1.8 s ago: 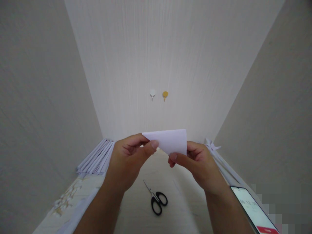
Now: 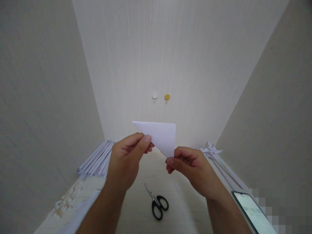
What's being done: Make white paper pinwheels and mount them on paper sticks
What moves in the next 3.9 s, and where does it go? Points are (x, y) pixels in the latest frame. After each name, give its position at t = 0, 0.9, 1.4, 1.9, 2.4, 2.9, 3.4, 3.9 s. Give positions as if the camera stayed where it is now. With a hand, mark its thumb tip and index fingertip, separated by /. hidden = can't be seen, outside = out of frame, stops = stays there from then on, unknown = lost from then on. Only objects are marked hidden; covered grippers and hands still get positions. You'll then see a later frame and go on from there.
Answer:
folded white paper: (161, 135) (170, 142) (168, 141) (139, 155) outside hidden hidden hidden
black-handled scissors: (156, 201) (156, 201) (156, 201) (156, 201) (154, 213) outside outside outside
left hand: (150, 137)/(153, 148) (165, 149)/(166, 154) (164, 148)/(164, 153) (138, 167)/(137, 177) unknown
right hand: (165, 159)/(168, 166) (164, 158)/(164, 160) (163, 157)/(163, 159) (154, 182)/(157, 185) (157, 219)/(160, 207) outside/(173, 225) outside outside

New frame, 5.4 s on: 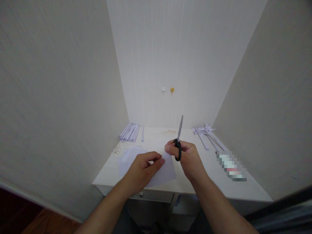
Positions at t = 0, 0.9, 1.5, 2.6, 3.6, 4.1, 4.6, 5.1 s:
folded white paper: (163, 171) (159, 160) (162, 155) (163, 157) (162, 156) (163, 158) (162, 161) (161, 163)
black-handled scissors: (178, 141) (178, 169) (183, 167) (179, 169) (178, 169) (178, 172) (178, 173) (176, 174)
left hand: (165, 160)/(165, 167) (160, 149)/(158, 156) (164, 148)/(164, 152) (165, 147)/(161, 154) (165, 146)/(161, 154) (166, 150)/(162, 155) (166, 151)/(163, 155) (163, 150)/(161, 159)
right hand: (165, 147)/(165, 149) (168, 183)/(175, 182) (170, 180)/(172, 176) (169, 176)/(176, 179) (166, 177)/(177, 179) (168, 181)/(178, 182) (167, 182)/(180, 183) (166, 184)/(180, 186)

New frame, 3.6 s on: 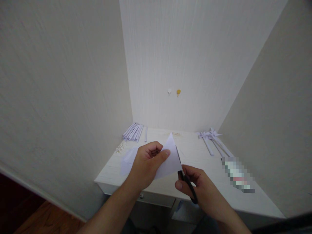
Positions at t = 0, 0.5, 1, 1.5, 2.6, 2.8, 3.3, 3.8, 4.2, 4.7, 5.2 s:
folded white paper: (168, 161) (169, 163) (167, 166) (166, 168) (166, 172) (166, 172) (165, 171) (165, 175) (164, 175) (163, 168) (157, 162)
black-handled scissors: (184, 175) (184, 179) (183, 180) (181, 181) (179, 180) (180, 179) (179, 177) (179, 175) (179, 173) (176, 166) (171, 167)
left hand: (171, 150)/(166, 158) (172, 154)/(167, 159) (172, 155)/(168, 160) (169, 154)/(166, 164) (170, 156)/(164, 167) (171, 157)/(163, 169) (170, 158)/(163, 170) (171, 161)/(163, 173) (173, 160)/(162, 169) (169, 157)/(160, 164) (155, 154)/(150, 164)
right hand: (170, 183)/(182, 186) (172, 187)/(183, 189) (171, 188)/(185, 190) (170, 190)/(185, 193) (166, 188)/(176, 191) (166, 187)/(176, 189) unknown

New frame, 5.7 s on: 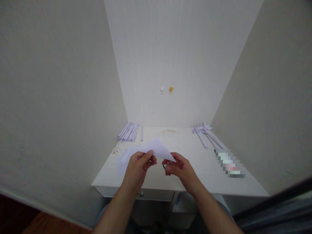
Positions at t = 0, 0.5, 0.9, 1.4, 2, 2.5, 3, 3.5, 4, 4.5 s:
folded white paper: (157, 149) (166, 152) (167, 152) (169, 155) (169, 156) (170, 157) (169, 161) (165, 166) (166, 165) (166, 163)
left hand: (154, 151)/(152, 157) (163, 158)/(161, 162) (164, 158)/(163, 163) (164, 159)/(164, 162) (164, 160)/(165, 161) (165, 161)/(165, 161) (163, 159)/(160, 156) (164, 161)/(158, 156) (165, 164)/(159, 154) (162, 161)/(157, 156)
right hand: (164, 162)/(164, 158) (168, 159)/(170, 163) (170, 156)/(171, 161) (179, 154)/(177, 158) (178, 156)/(178, 158) (177, 158)/(178, 158) (174, 161)/(177, 162) (170, 169)/(175, 166) (169, 168)/(173, 161) (174, 166)/(172, 155)

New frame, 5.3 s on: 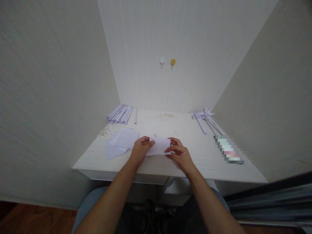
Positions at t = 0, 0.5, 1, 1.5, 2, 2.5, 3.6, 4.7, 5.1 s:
folded white paper: (159, 146) (160, 152) (161, 157) (159, 153) (160, 153) (160, 154) (168, 152) (181, 176) (180, 175)
left hand: (156, 142)/(152, 142) (162, 149)/(161, 150) (161, 148)/(162, 150) (161, 147)/(161, 149) (159, 148)/(161, 151) (159, 147)/(162, 151) (161, 146)/(165, 149) (171, 170)/(171, 164) (171, 166)/(173, 165)
right hand: (165, 155)/(165, 153) (163, 157)/(164, 157) (166, 166)/(160, 162) (162, 159)/(161, 160) (163, 149)/(164, 150) (162, 150)/(163, 150) (172, 152)/(173, 149) (184, 174)/(185, 169) (182, 174)/(185, 170)

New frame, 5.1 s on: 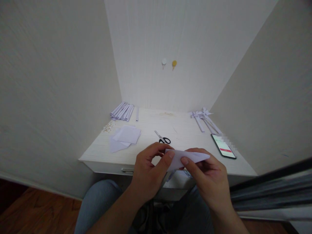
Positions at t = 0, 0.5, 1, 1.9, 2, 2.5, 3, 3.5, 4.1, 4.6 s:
folded white paper: (180, 159) (180, 158) (180, 157) (181, 158) (180, 156) (181, 157) (179, 162) (179, 167) (179, 164) (185, 159)
left hand: (172, 152)/(174, 152) (171, 152)/(173, 152) (172, 149)/(175, 148) (172, 147)/(174, 149) (172, 147)/(174, 149) (171, 146)/(175, 150) (172, 149)/(176, 155) (174, 153)/(174, 159) (172, 156)/(172, 161) (175, 154)/(175, 160)
right hand: (182, 158)/(185, 156) (182, 158)/(184, 155) (181, 156)/(183, 154) (181, 158)/(184, 155) (181, 158)/(184, 155) (180, 159)/(184, 156) (184, 157)/(186, 157) (189, 155)/(190, 160) (194, 151)/(191, 159) (184, 151)/(179, 152)

